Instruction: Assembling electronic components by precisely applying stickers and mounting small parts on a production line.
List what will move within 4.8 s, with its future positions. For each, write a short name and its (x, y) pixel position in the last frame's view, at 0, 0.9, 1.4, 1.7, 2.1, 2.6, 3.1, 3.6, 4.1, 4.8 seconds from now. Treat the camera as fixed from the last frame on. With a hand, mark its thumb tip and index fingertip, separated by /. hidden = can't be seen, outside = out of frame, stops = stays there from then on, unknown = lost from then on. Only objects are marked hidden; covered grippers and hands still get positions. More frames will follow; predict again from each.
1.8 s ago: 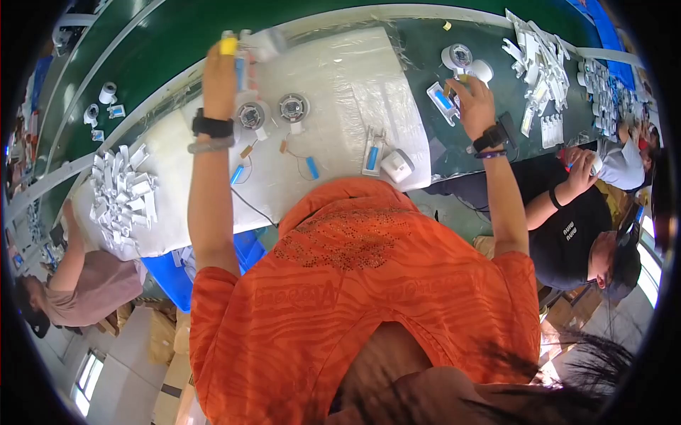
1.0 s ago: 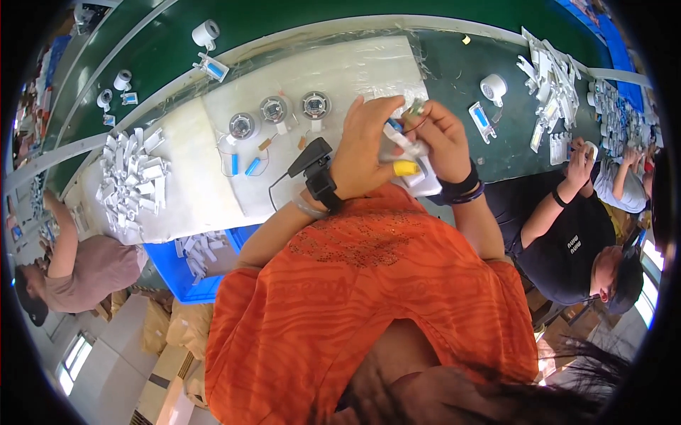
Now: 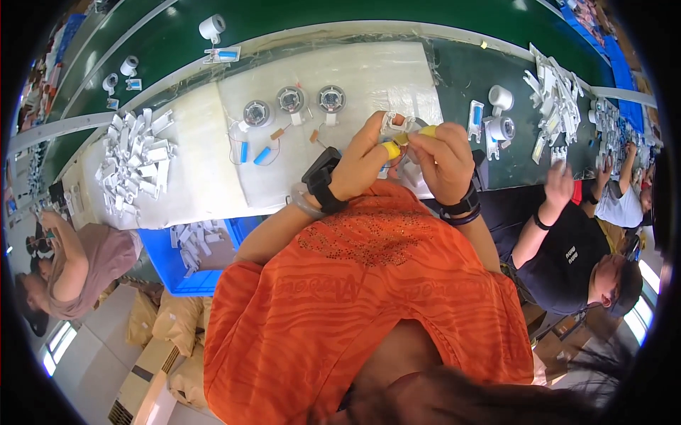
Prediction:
white mini fan assembly with blue battery: (396, 130) (399, 135) (398, 133) (361, 81) (284, 25) (258, 36) stops
white mini fan assembly with blue battery: (433, 163) (433, 163) (433, 163) (433, 163) (401, 152) (389, 145) (379, 136) (399, 127) stops
left hand: (390, 147)/(405, 124) (404, 150)/(410, 123) (398, 143)/(409, 126) (344, 62)/(359, 57) (294, 43)/(269, 21) (397, 146)/(406, 128) (388, 121)/(397, 122) (390, 146)/(405, 128) (392, 148)/(405, 128) (400, 142)/(405, 121)
right hand: (415, 146)/(415, 138) (414, 148)/(416, 141) (408, 150)/(410, 144) (438, 125)/(440, 119) (407, 151)/(414, 150) (411, 151)/(402, 148) (418, 140)/(417, 130) (415, 149)/(417, 142) (412, 148)/(414, 140) (411, 144)/(413, 137)

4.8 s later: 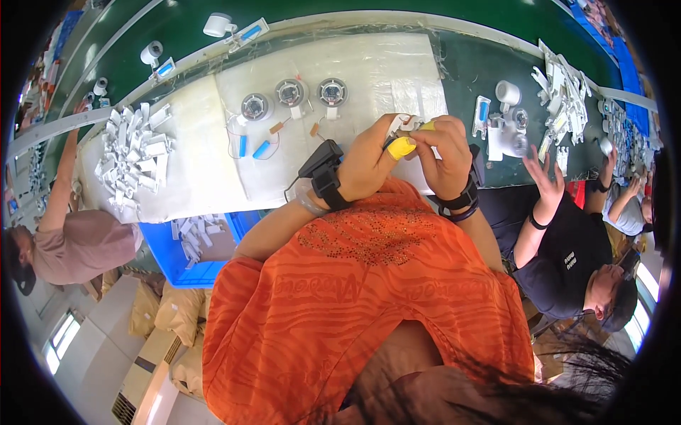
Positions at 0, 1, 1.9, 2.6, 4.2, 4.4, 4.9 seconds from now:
white mini fan assembly with blue battery: (401, 127) (418, 123) (205, 6) stops
white mini fan assembly with blue battery: (482, 114) (482, 114) (482, 114) (416, 121) stops
white mini fan assembly with blue battery: (509, 140) (509, 140) (474, 114) (451, 120) (383, 167) (377, 161) (398, 145)
left hand: (403, 140)/(410, 118) (392, 124)/(400, 125) (321, 89)/(329, 68) (399, 138)/(405, 105) (411, 153)/(419, 111) (399, 132)/(413, 129) (400, 137)/(416, 129)
right hand: (415, 142)/(417, 134) (421, 137)/(425, 129) (486, 115)/(479, 112) (448, 133)/(455, 138) (426, 148)/(423, 136) (432, 144)/(430, 132) (424, 147)/(428, 138)

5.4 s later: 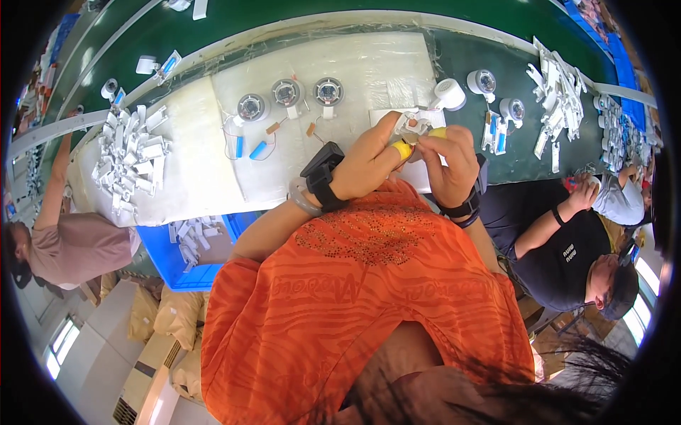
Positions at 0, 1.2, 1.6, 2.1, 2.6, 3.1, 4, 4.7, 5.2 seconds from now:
white mini fan assembly with blue battery: (383, 117) (383, 117) (383, 117) (409, 114) (396, 110) (396, 126) (400, 125) stops
white mini fan assembly with blue battery: (406, 130) (408, 113) (246, 45) (176, 18) stops
left hand: (396, 146)/(415, 127) (395, 133)/(404, 122) (237, 30)/(238, 31) (399, 131)/(403, 107) (393, 113)/(403, 115) (392, 120)/(406, 122) (399, 142)/(414, 121) stops
right hand: (421, 147)/(423, 140) (408, 140)/(411, 132) (460, 109)/(459, 103) (429, 112)/(424, 104) (416, 126)/(415, 123) (421, 135)/(420, 124) (417, 139)/(419, 132) stops

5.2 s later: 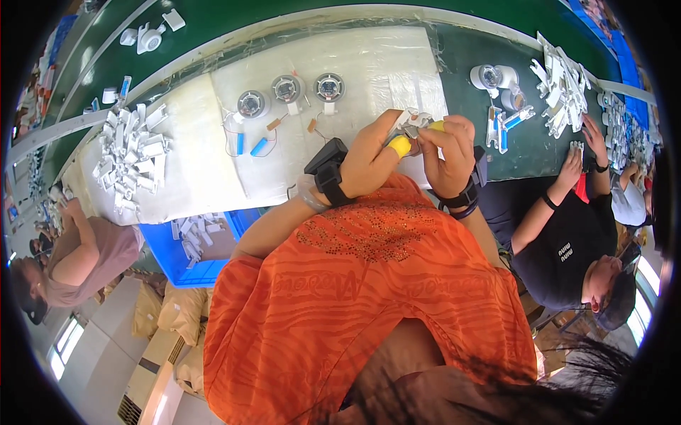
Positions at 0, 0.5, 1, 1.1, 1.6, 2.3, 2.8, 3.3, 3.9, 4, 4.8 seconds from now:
white mini fan assembly with blue battery: (405, 125) (405, 126) (330, 78) (277, 42) (183, 2) stops
white mini fan assembly with blue battery: (493, 125) (493, 125) (493, 125) (493, 125) (493, 125) (463, 120) (461, 138) (402, 142) (380, 113) (378, 120) (404, 114)
left hand: (404, 143)/(415, 119) (405, 136)/(414, 118) (315, 60)/(328, 56) (257, 26)/(275, 20) (241, 41)/(234, 24) (389, 139)/(397, 136) (421, 134)/(423, 133) (414, 146)/(413, 145) (380, 130)/(379, 110) (389, 122)/(392, 107) (395, 133)/(412, 116)
right hand: (420, 138)/(424, 132) (418, 139)/(421, 134) (457, 115)/(459, 101) (485, 116)/(483, 105) (496, 117)/(493, 110) (459, 133)/(466, 127) (464, 127)/(465, 119) (435, 137)/(431, 112) (410, 132)/(409, 127) (412, 131)/(410, 125) (416, 132)/(418, 125)

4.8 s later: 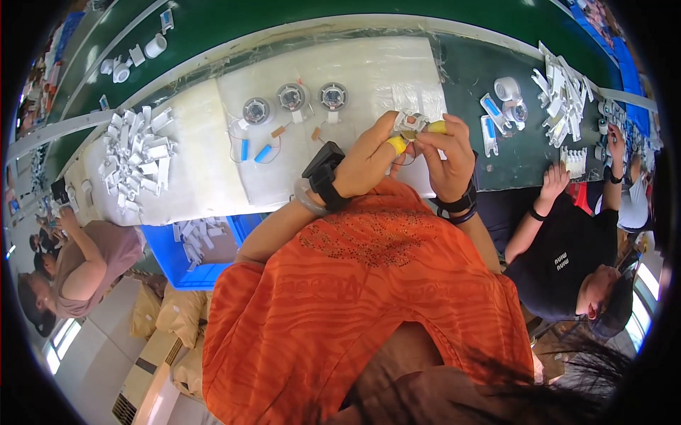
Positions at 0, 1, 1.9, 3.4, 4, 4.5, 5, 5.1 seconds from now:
white mini fan assembly with blue battery: (405, 127) (409, 133) (408, 137) (156, 70) stops
white mini fan assembly with blue battery: (494, 110) (494, 110) (494, 110) (484, 117) (416, 164) (414, 156) (421, 165) (418, 161)
left hand: (397, 143)/(414, 127) (397, 149)/(413, 130) (411, 146)/(414, 132) (381, 133)/(385, 101) (403, 145)/(406, 103) (410, 172)/(416, 124) (411, 173)/(416, 138) (408, 169)/(414, 137)
right hand: (418, 143)/(419, 136) (420, 146)/(421, 141) (420, 147)/(420, 142) (491, 105)/(494, 103) (441, 172)/(427, 169) (442, 150)/(426, 144) (420, 178)/(412, 186) (419, 181)/(410, 183)

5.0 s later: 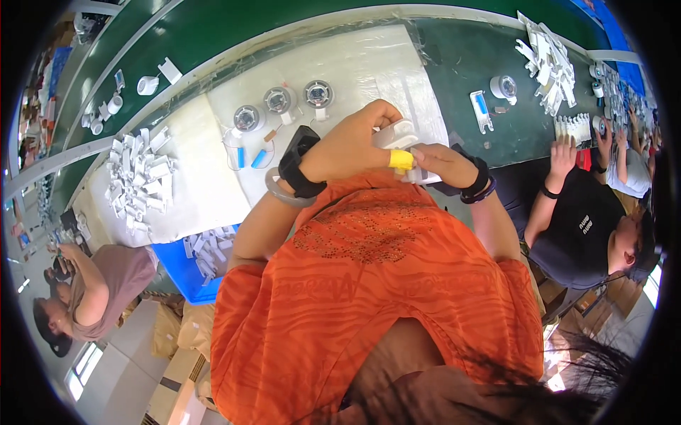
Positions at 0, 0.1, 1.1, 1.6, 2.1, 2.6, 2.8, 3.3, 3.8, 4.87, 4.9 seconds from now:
white mini fan assembly with blue battery: (482, 110) (482, 110) (482, 110) (482, 110) (482, 110) (482, 110) (482, 110) (482, 110) (410, 140) (391, 125) (392, 119)
white mini fan assembly with blue battery: (396, 136) (392, 133) (376, 120) (374, 123) (367, 122) (266, 70) (207, 62) (169, 47) stops
left hand: (400, 155)/(401, 120) (396, 151)/(398, 118) (384, 146)/(396, 125) (397, 149)/(397, 123) (385, 138)/(390, 124) (253, 47)/(272, 46) (195, 59)/(208, 56) (279, 90)/(287, 78) (405, 166)/(411, 108) (393, 125)/(402, 126) (395, 125)/(401, 121)
right hand: (411, 159)/(406, 169) (411, 163)/(403, 167) (403, 144)/(406, 137) (405, 141)/(407, 133) (400, 142)/(401, 135) (460, 116)/(465, 103) (486, 123)/(489, 111) (495, 110)/(495, 105) (420, 120)/(412, 118) (421, 125)/(418, 111) (419, 125)/(417, 112)

